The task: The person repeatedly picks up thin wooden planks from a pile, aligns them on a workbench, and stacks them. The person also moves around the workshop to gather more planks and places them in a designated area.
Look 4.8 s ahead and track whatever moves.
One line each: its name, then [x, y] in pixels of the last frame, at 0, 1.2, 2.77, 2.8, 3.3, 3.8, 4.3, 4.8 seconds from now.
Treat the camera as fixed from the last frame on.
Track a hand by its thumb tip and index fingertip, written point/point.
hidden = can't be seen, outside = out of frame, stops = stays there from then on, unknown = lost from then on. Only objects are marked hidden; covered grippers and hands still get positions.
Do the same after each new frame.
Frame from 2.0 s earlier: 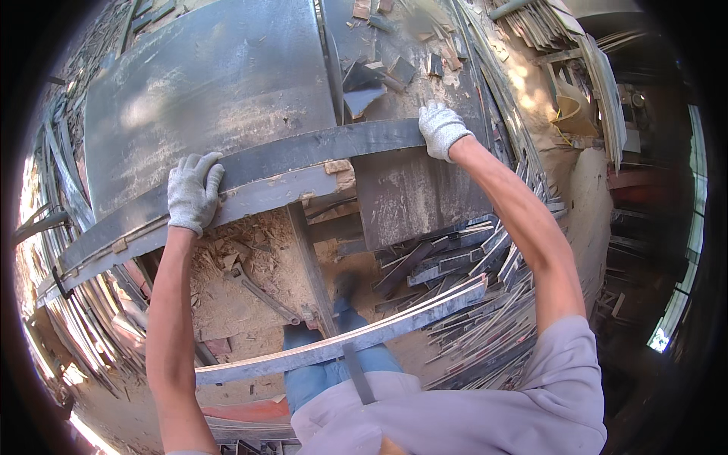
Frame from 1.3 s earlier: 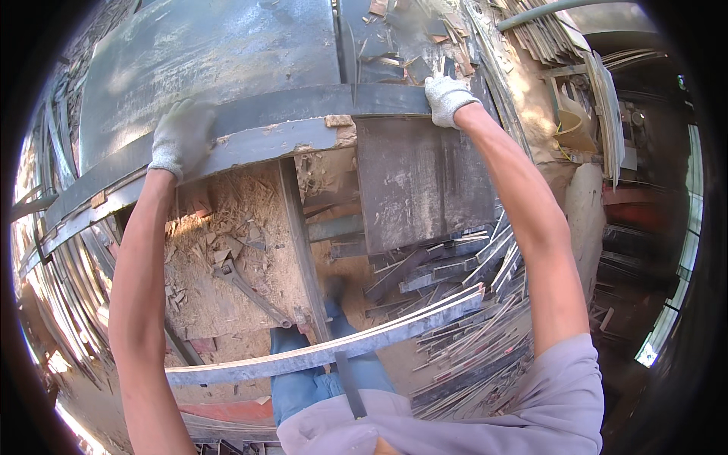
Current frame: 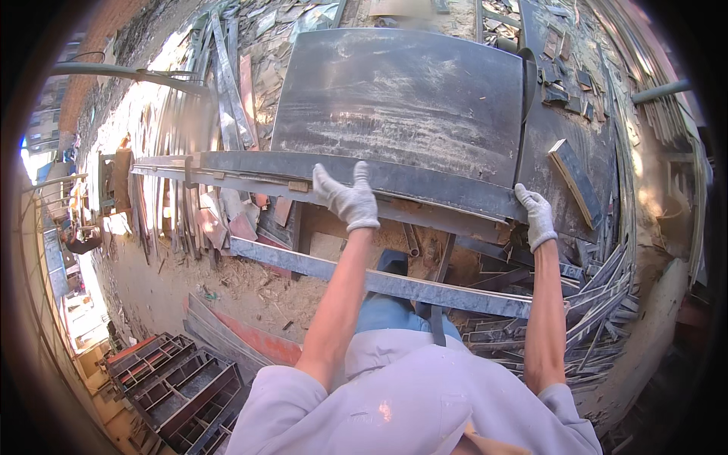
long dark plank bundle: [353, 173] [401, 226] [383, 241] stops
long white-streaked plank bundle: [381, 282] [381, 282] [367, 204] [365, 203] [383, 200] [405, 190] [362, 191] [398, 183]
left hand: [361, 163]/[319, 164] [383, 267]/[365, 244] [345, 207]/[353, 181] [347, 205]/[352, 182] [366, 187]/[362, 174] [360, 176]/[359, 168] [327, 180]/[326, 172] [326, 167]/[325, 160]
right hand: [514, 185]/[512, 193] [524, 254]/[541, 249] [537, 245]/[541, 222] [536, 244]/[542, 228] [545, 232]/[561, 224] [548, 227]/[551, 203] [535, 232]/[535, 209] [537, 223]/[537, 201]

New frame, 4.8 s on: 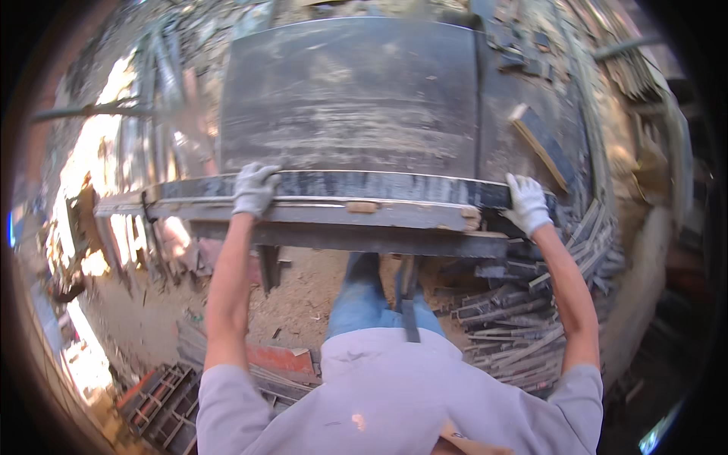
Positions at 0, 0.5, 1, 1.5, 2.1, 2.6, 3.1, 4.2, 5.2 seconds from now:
long white-streaked plank bundle: [358, 185] [430, 179] [432, 123] [428, 71] [377, 53] [343, 131] [364, 205] [385, 262] [396, 232]
short white-streaked plank bundle: hidden hidden hidden hidden [517, 98] [538, 139] [538, 139] [538, 139] [520, 141]
sliding saw table with fence: [353, 102] [366, 95] [368, 53] [372, 20] [367, 12] [369, 61] [372, 114] stops
left hand: [281, 177]/[279, 170] [403, 176]/[397, 161] [406, 113]/[401, 106] [404, 58]/[399, 54] [398, 44]/[392, 41] [395, 125]/[393, 114] [343, 219]/[346, 176] [316, 253]/[331, 240] [392, 236]/[361, 221]
right hand: [515, 210]/[513, 186] [525, 196]/[524, 182] [533, 152]/[528, 127] [531, 104]/[524, 81] [529, 106]/[528, 83] [491, 145]/[498, 144] [497, 193]/[503, 191] [510, 246]/[506, 244] [543, 186]/[537, 180]

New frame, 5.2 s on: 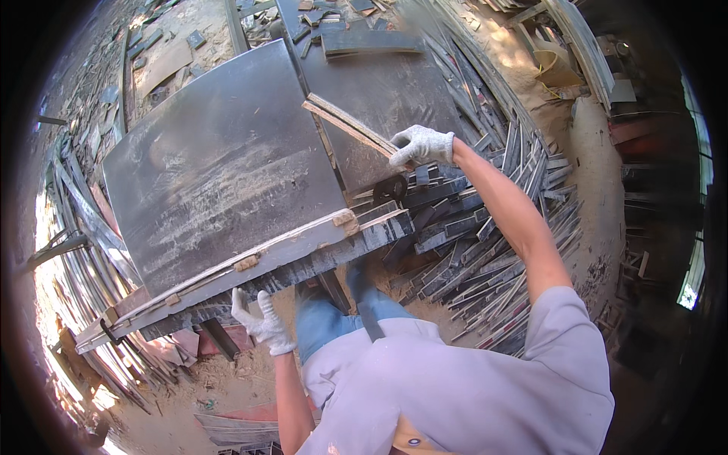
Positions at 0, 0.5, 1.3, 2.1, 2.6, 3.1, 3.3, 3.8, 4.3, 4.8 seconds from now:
short dark plank bundle: [372, 43] [372, 43] [372, 43] [372, 43] [372, 43] [371, 64] [375, 87] [323, 171] [327, 194] [324, 196]
short white-streaked plank bundle: [355, 129] [345, 196] [307, 110] [275, 86] [309, 157] [313, 180] [312, 174] [189, 193] stops
sliding saw table with fence: [222, 163] [222, 163] [203, 98] [194, 80] [210, 126] [216, 139] [214, 153] stops
left hand: [261, 293]/[235, 291] [330, 254]/[300, 198] [286, 152]/[270, 99] [274, 122]/[260, 75] [309, 201]/[288, 145] [320, 227]/[295, 171] [313, 197]/[292, 171] [287, 232]/[239, 183] [305, 244]/[274, 185] [275, 258]/[221, 207]
right hand: [392, 165]/[391, 159] [384, 192]/[373, 170] [351, 102]/[342, 89] [395, 91]/[380, 94] outside [399, 84]/[404, 72] [403, 113]/[396, 111] [369, 172]/[362, 148] [369, 188]/[350, 162] [371, 184]/[355, 165]

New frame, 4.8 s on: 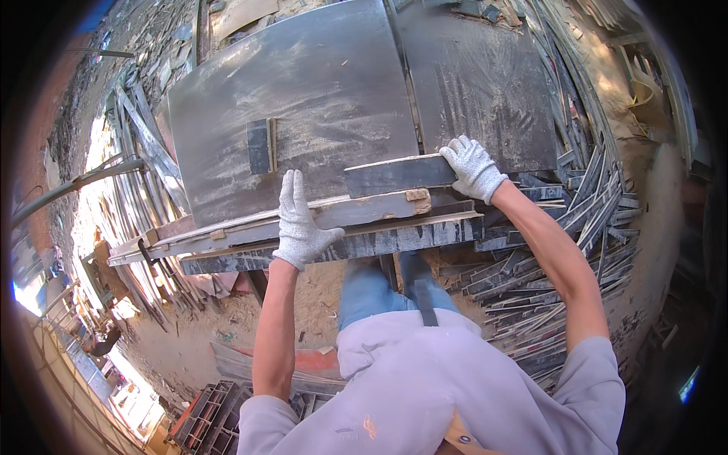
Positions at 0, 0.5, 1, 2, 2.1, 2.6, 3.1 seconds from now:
short dark plank bundle: [404, 175] [407, 172] [404, 113] [366, 26] [371, 32] [389, 105] hidden
small dark plywood offcuts: hidden hidden hidden [456, 49] [484, 68] [503, 105] [647, 371]
sliding saw table with fence: [293, 114] [293, 114] [294, 63] outside [290, 4] [303, 49] [428, 104]
left hand: [343, 230]/[297, 168] [378, 218]/[372, 154] [365, 147]/[366, 92] [346, 67]/[346, 15] [350, 72]/[350, 19] [369, 144]/[371, 84] [415, 230]/[421, 168]
right hand: [455, 177]/[444, 154] [448, 175]/[436, 148] [449, 119]/[440, 95] [450, 57]/[455, 62] [478, 70]/[472, 77] [505, 120]/[493, 113] [633, 360]/[637, 374]

